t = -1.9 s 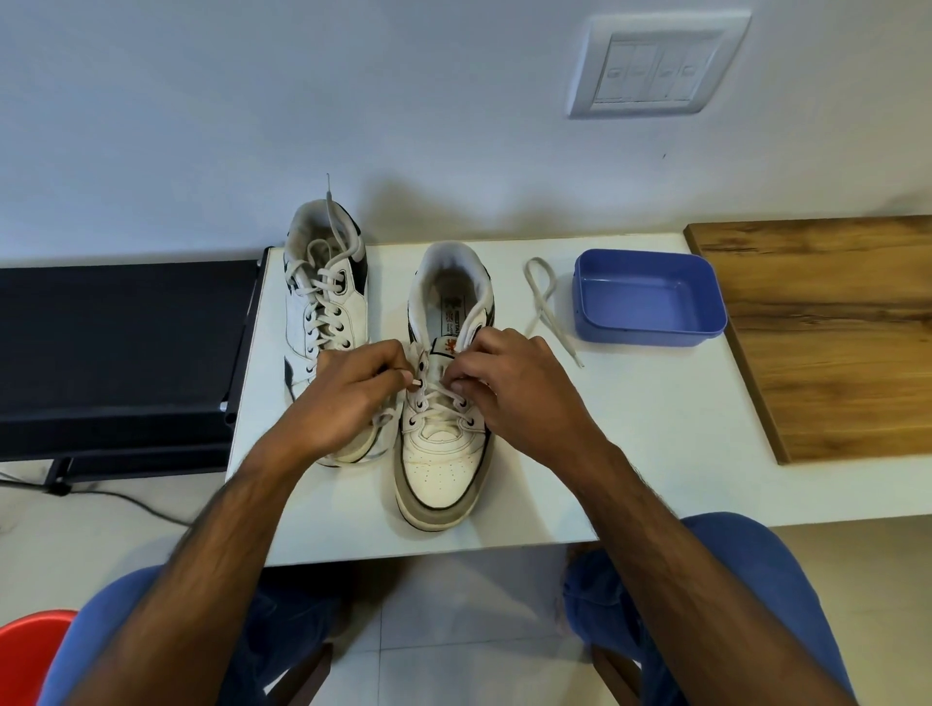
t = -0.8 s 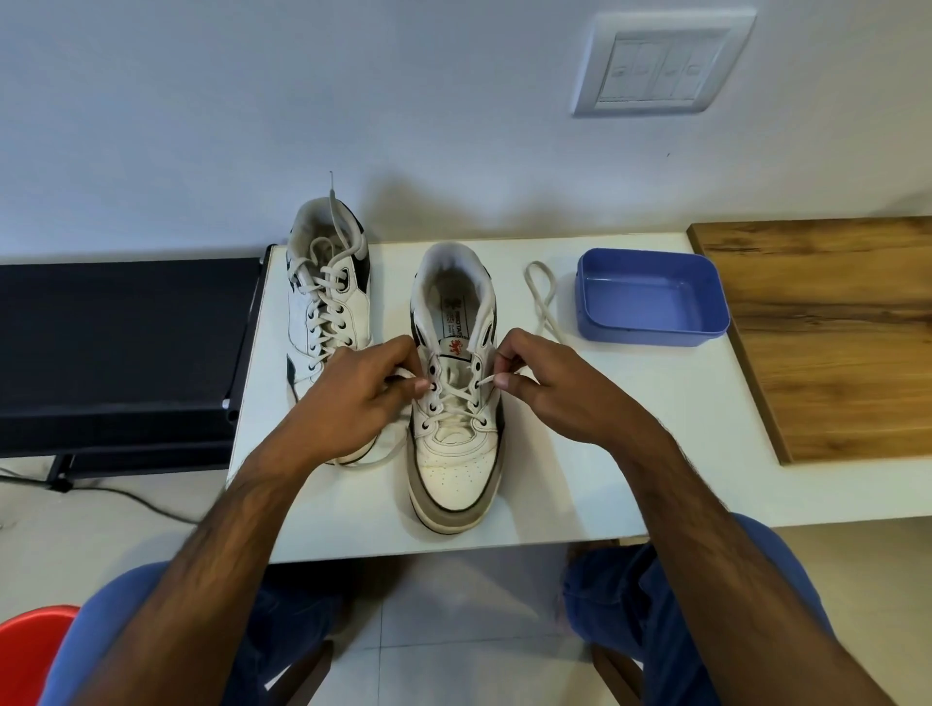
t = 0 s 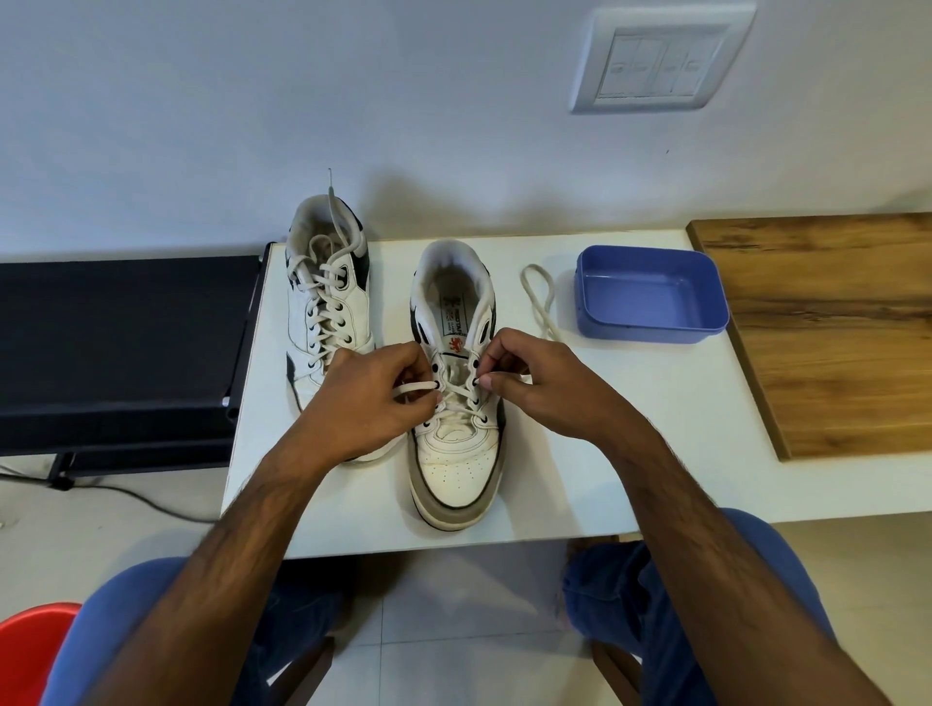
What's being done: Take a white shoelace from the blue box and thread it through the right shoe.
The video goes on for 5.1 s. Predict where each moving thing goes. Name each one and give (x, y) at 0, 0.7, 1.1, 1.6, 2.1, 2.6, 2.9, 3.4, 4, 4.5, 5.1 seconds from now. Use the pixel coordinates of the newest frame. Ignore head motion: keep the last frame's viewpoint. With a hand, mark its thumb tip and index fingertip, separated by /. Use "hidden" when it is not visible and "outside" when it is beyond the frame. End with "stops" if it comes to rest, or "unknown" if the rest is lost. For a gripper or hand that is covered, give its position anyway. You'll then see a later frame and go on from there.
white shoelace: (456, 392) (458, 391) (463, 393) (463, 393) (455, 392) (418, 374) (460, 356) (460, 382) (477, 363) (455, 368) (445, 426)
left hand: (441, 393)/(422, 388) (457, 395)/(427, 370) (454, 394)/(451, 370) (459, 395)/(461, 374) (437, 392)/(432, 358) (400, 336)/(409, 330) (375, 331)/(387, 320) (435, 369)/(426, 359) (368, 315)/(399, 320) (283, 269)/(307, 286) (302, 277)/(325, 284)
right hand: (485, 378)/(482, 376) (484, 380)/(488, 380) (477, 390)/(483, 382) (494, 392)/(481, 381) (511, 351)/(502, 343) (407, 395)/(417, 394) (504, 304)/(496, 345) (455, 357)/(454, 364) (534, 331)/(536, 333) (522, 394)/(524, 402) (494, 417)/(495, 437)

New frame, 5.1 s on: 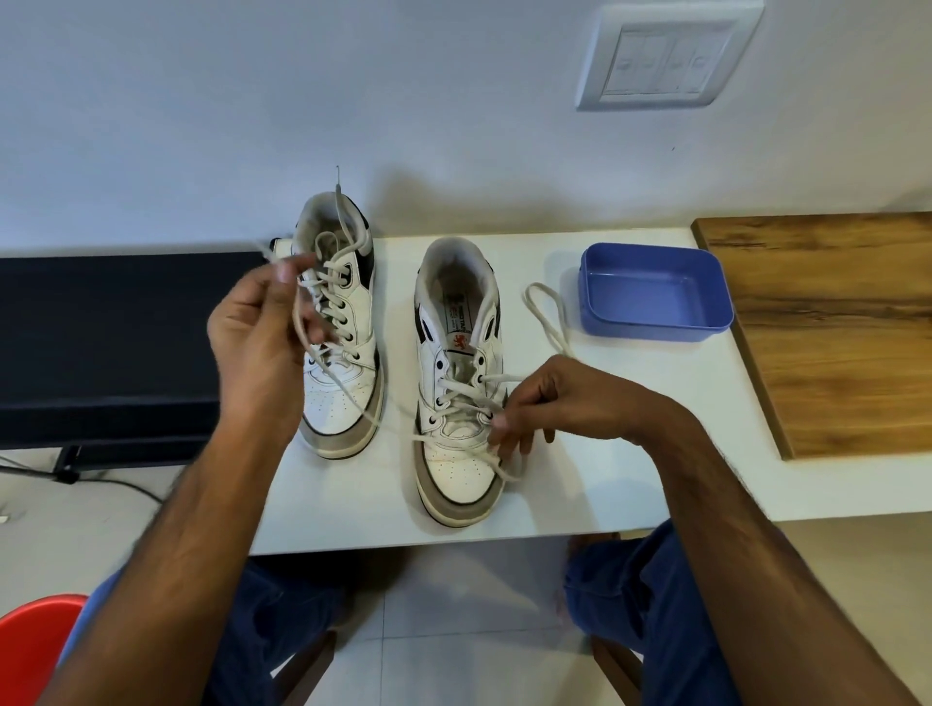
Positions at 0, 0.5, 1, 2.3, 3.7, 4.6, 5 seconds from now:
white shoelace: (449, 422) (468, 405) (472, 396) (480, 400) (482, 387) stops
left hand: (308, 273)/(329, 280) (429, 346)/(437, 321) (463, 365)/(457, 353) (473, 359)/(471, 347) (438, 334)/(448, 313) (459, 360)/(445, 316) (462, 357)/(446, 313)
right hand: (497, 414)/(498, 434) (458, 354)/(495, 345) (479, 360)/(498, 351) (489, 371)/(494, 359) (523, 324)/(525, 327) (538, 314)/(543, 320) (498, 350)/(513, 352)

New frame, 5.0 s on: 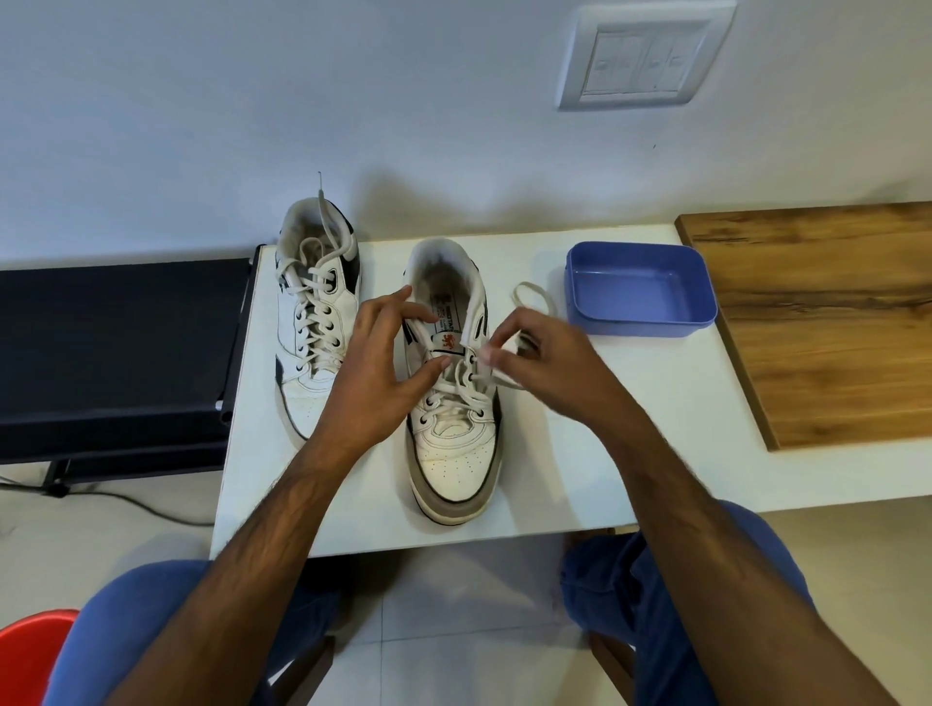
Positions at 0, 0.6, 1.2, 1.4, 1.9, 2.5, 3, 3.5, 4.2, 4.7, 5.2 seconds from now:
white shoelace: (467, 386) (483, 371) (475, 371) (476, 372) (476, 370) (475, 377) (475, 377) (477, 377) (506, 375) (503, 357) (505, 347)
left hand: (449, 360)/(432, 317) (442, 360)/(429, 313) (458, 371)/(452, 362) (460, 373)/(453, 368) (460, 374)/(455, 357) (454, 381)/(451, 373) (459, 366)/(457, 368) (460, 374)/(456, 367) (487, 400)/(484, 381) (452, 334)/(449, 337) (422, 352)/(414, 351)
right hand: (485, 352)/(499, 353) (577, 283)/(572, 295) (482, 360)/(493, 359) (480, 359)/(492, 358) (479, 363)/(481, 352) (480, 366)/(479, 358) (486, 365)/(481, 357) (480, 366)/(487, 344) (517, 369)/(497, 364) (556, 283)/(542, 318) (682, 242)/(668, 274)

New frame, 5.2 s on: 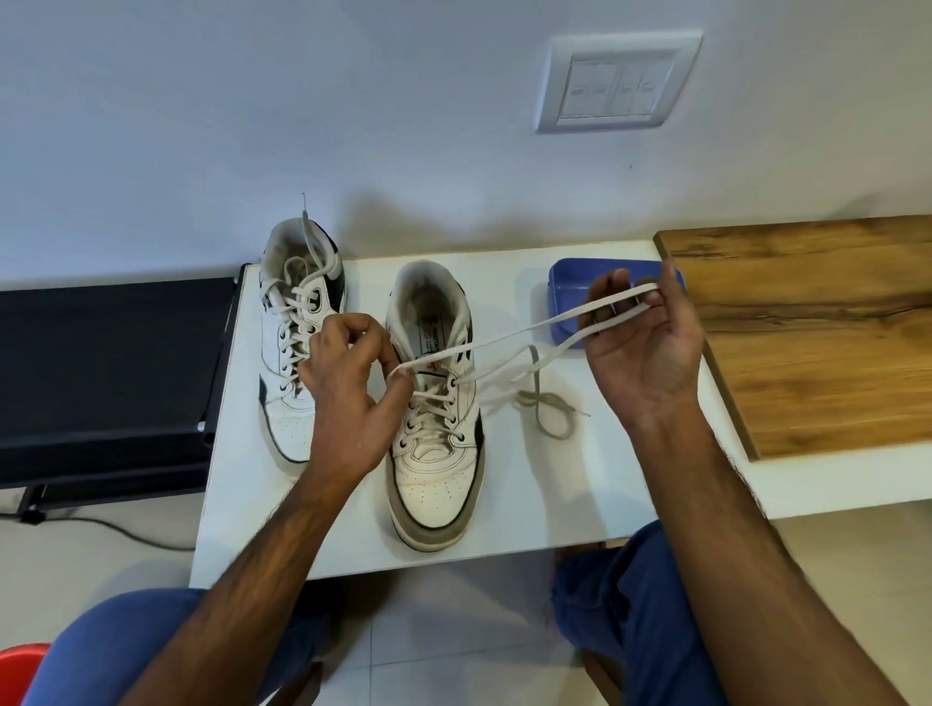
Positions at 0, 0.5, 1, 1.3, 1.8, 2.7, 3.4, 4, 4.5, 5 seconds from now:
white sneaker with grey trim: (434, 409) (434, 409) (434, 409) (434, 409) (434, 409) (427, 410) (428, 412) (428, 412) (429, 411) (415, 405)
white shoelace: (488, 364) (455, 408) (446, 390) (447, 384) (477, 388) (435, 429) (421, 425) (425, 421) (428, 408) (422, 394)
left hand: (406, 369)/(398, 369) (468, 395)/(464, 341) (418, 366)/(395, 376) (399, 391)/(376, 392) (440, 400)/(446, 411) (403, 373)/(395, 326) (402, 375)/(394, 325) (405, 379)/(388, 351) (369, 353)/(392, 370) (394, 361)/(387, 357)
right hand: (657, 260)/(644, 291) (460, 374)/(452, 398) (484, 347)/(476, 343) (511, 325)/(511, 317) (564, 286)/(554, 270) (428, 386)/(422, 381) (415, 385)/(414, 380) (419, 385)/(417, 357) (430, 406)/(418, 362) (439, 378)/(435, 354)

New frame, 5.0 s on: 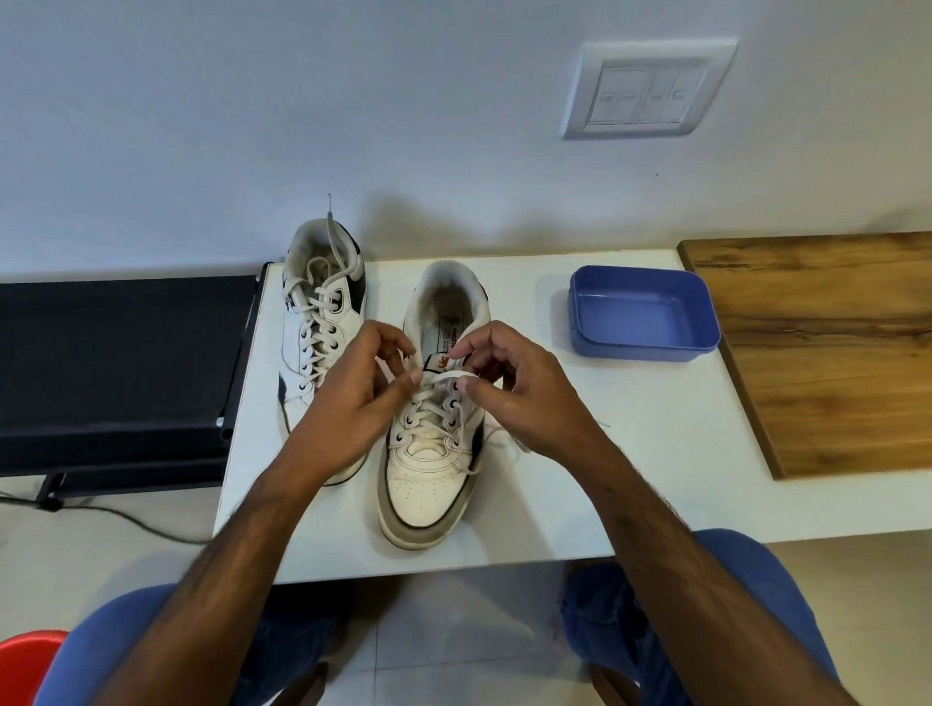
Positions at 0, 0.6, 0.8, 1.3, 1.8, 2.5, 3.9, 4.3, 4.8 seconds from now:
white sneaker with grey trim: (435, 409) (444, 412) (440, 414) (442, 415) (450, 418) (451, 419) (441, 422) (448, 432) (454, 431)
white shoelace: (441, 397) (447, 395) (445, 394) (443, 399) (439, 397) (445, 403) (437, 407) (448, 418) (455, 414)
left hand: (415, 364)/(407, 359) (392, 340)/(406, 374) (369, 323)/(366, 352) (418, 386)/(422, 402) (293, 326)/(288, 349) (379, 361)/(329, 348) (415, 390)/(401, 356) (424, 409)/(415, 378) (387, 362)/(373, 356)
right hand: (459, 382)/(456, 358) (472, 360)/(468, 351) (479, 358)/(472, 353) (481, 361)/(466, 357) (477, 365)/(463, 364) (470, 368)/(447, 364) (475, 380)/(478, 382) (490, 389)/(493, 394) (508, 351)/(521, 350)

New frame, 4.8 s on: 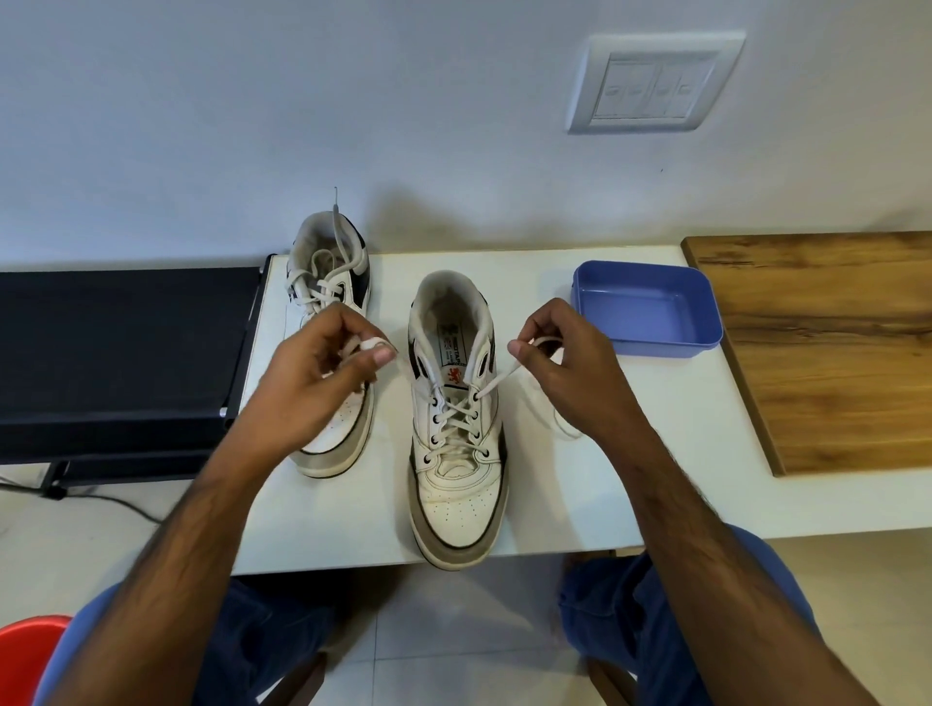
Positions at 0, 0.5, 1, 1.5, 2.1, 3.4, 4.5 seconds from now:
left hand: (390, 353)/(376, 347) (328, 309)/(342, 294) (439, 369)/(443, 357) (448, 370)/(453, 353) (444, 368)/(442, 358) (460, 372)/(463, 337) (460, 370)/(479, 329)
right hand: (510, 345)/(523, 343) (475, 357)/(459, 340) (454, 365)/(451, 348) (486, 339)/(487, 331) (462, 378)/(493, 366) (497, 374)/(497, 368) (486, 372)/(488, 364)

